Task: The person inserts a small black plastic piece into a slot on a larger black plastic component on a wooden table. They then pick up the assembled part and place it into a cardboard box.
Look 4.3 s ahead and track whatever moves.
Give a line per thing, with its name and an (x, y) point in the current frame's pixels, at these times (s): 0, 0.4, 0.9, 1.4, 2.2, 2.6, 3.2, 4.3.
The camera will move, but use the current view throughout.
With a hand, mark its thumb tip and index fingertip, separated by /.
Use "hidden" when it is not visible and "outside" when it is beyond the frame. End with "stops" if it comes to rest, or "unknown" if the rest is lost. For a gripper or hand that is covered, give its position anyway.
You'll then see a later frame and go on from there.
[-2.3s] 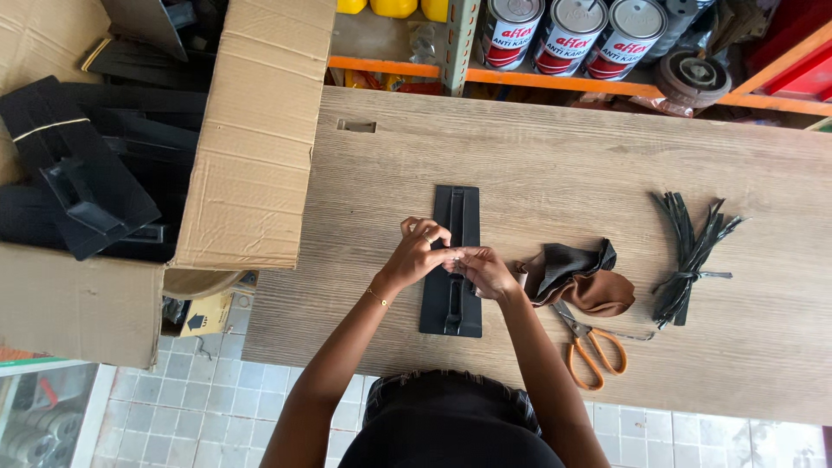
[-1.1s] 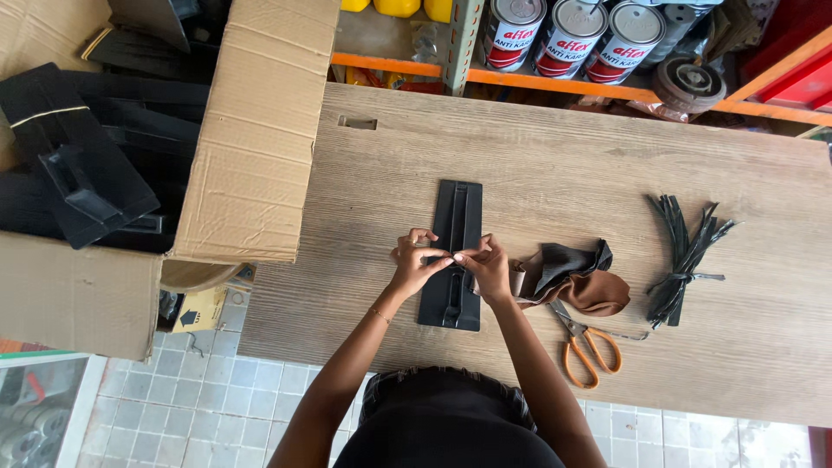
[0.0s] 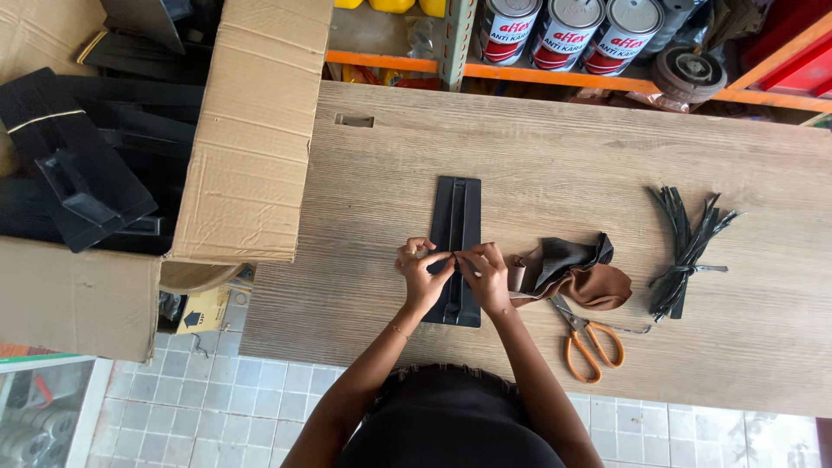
right hand: (459, 258)/(457, 253) (461, 256)/(461, 253) (463, 260)/(459, 256) (460, 257)/(476, 261) (456, 258)/(478, 257) (457, 256)/(482, 258) (459, 258)/(483, 262) (459, 255)/(488, 255)

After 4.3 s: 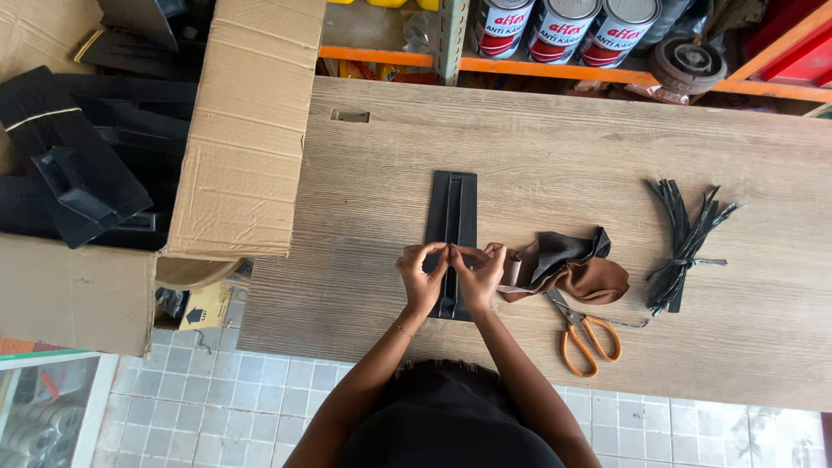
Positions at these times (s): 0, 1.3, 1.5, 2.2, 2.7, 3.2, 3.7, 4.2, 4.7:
small black plastic tie: (450, 246) (470, 250) (469, 253) (464, 251) (458, 254) (459, 256) (457, 255) (452, 252) (449, 248)
left hand: (447, 252)/(445, 244) (466, 255)/(464, 253) (465, 254)/(464, 253) (460, 256)/(458, 255) (458, 254)/(457, 247) (455, 257)/(455, 253) (453, 259)/(453, 253) (448, 255)/(445, 247) (446, 253)/(446, 246)
right hand: (454, 249)/(483, 249) (475, 238)/(478, 265) (484, 237)/(476, 270) (473, 249)/(466, 251) (450, 264)/(447, 264) (449, 255)/(461, 246) (441, 272)/(445, 255) (450, 251)/(460, 241) (451, 246)/(473, 245)

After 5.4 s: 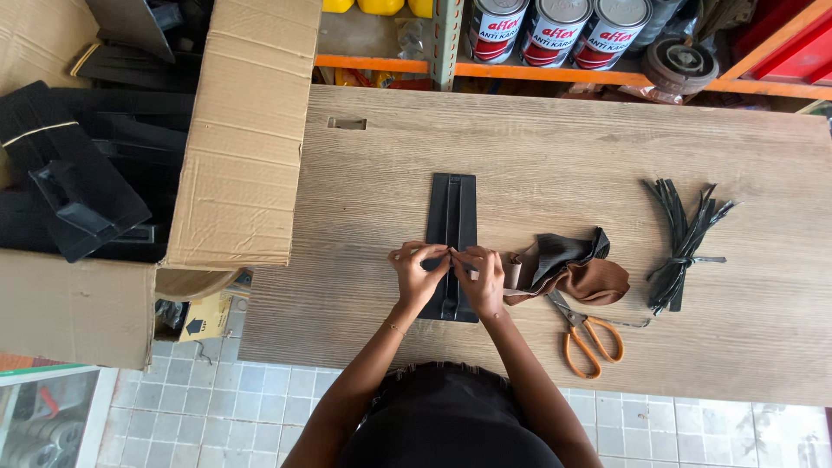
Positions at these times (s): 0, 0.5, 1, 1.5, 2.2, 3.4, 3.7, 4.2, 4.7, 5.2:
small black plastic tie: (451, 250) (454, 251) (454, 248) (451, 247) (451, 248) (462, 251) (459, 253) (456, 253) (454, 278) hidden
left hand: (448, 257)/(447, 249) (453, 255)/(445, 250) (448, 253)/(443, 249) (446, 255)/(443, 252) (447, 254)/(442, 256) (459, 261)/(454, 248) (460, 257)/(453, 251) (457, 253)/(449, 248) (449, 297)/(457, 258) (446, 287)/(461, 255)
right hand: (455, 259)/(460, 254) (455, 250)/(482, 257) (463, 249)/(488, 247) (456, 252)/(473, 249) (458, 250)/(475, 261) (465, 250)/(498, 247) (462, 254)/(495, 249) (455, 258)/(485, 248) (452, 284)/(455, 276) (445, 301)/(448, 297)

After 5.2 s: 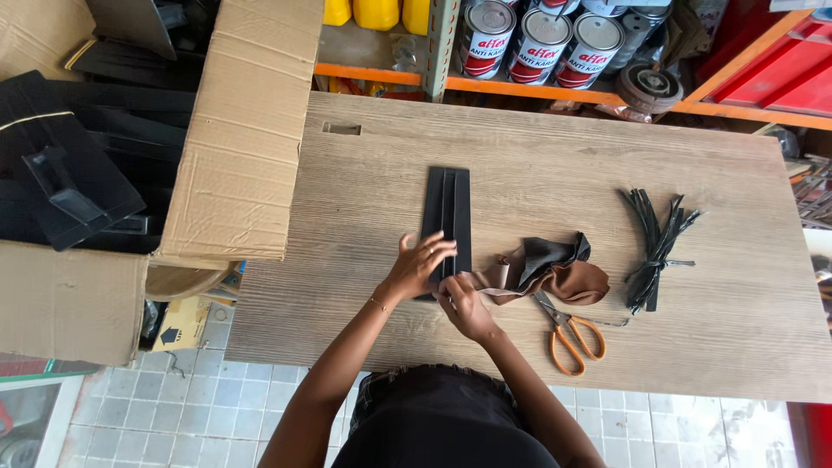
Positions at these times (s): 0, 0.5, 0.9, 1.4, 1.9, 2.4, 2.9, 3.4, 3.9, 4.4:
black plastic plastering trowel: (446, 234) (447, 225) (449, 225) (448, 224) (448, 225) (448, 227) (439, 223) (436, 225) (460, 233) (482, 216)
small black plastic tie: hidden hidden hidden hidden hidden hidden (434, 254) (432, 228) (471, 209) (513, 165)
left hand: (438, 285)/(454, 253) (473, 262)/(467, 223) (458, 251)/(465, 225) (459, 250)/(465, 226) (460, 250)/(466, 228) (467, 248)/(464, 223) (435, 264)/(430, 256) (442, 243)/(437, 237) (474, 222)/(464, 221) (509, 165)/(496, 166)
right hand: (438, 297)/(441, 293) (434, 309)/(434, 296) (437, 305)/(440, 288) (437, 314)/(435, 290) (438, 317)/(439, 288) (441, 309)/(438, 296) (450, 267)/(431, 252) (433, 231)/(422, 224) (476, 211)/(478, 205) (524, 169)/(521, 164)

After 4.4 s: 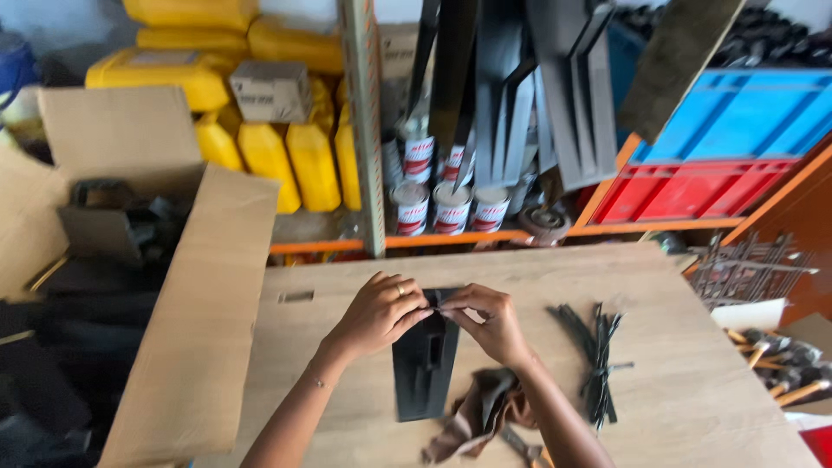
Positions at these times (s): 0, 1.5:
black plastic plastering trowel: (425, 351) (604, 128)
left hand: (430, 310)/(421, 311) (629, 66)/(620, 48)
right hand: (445, 310)/(441, 307) (640, 41)/(634, 29)

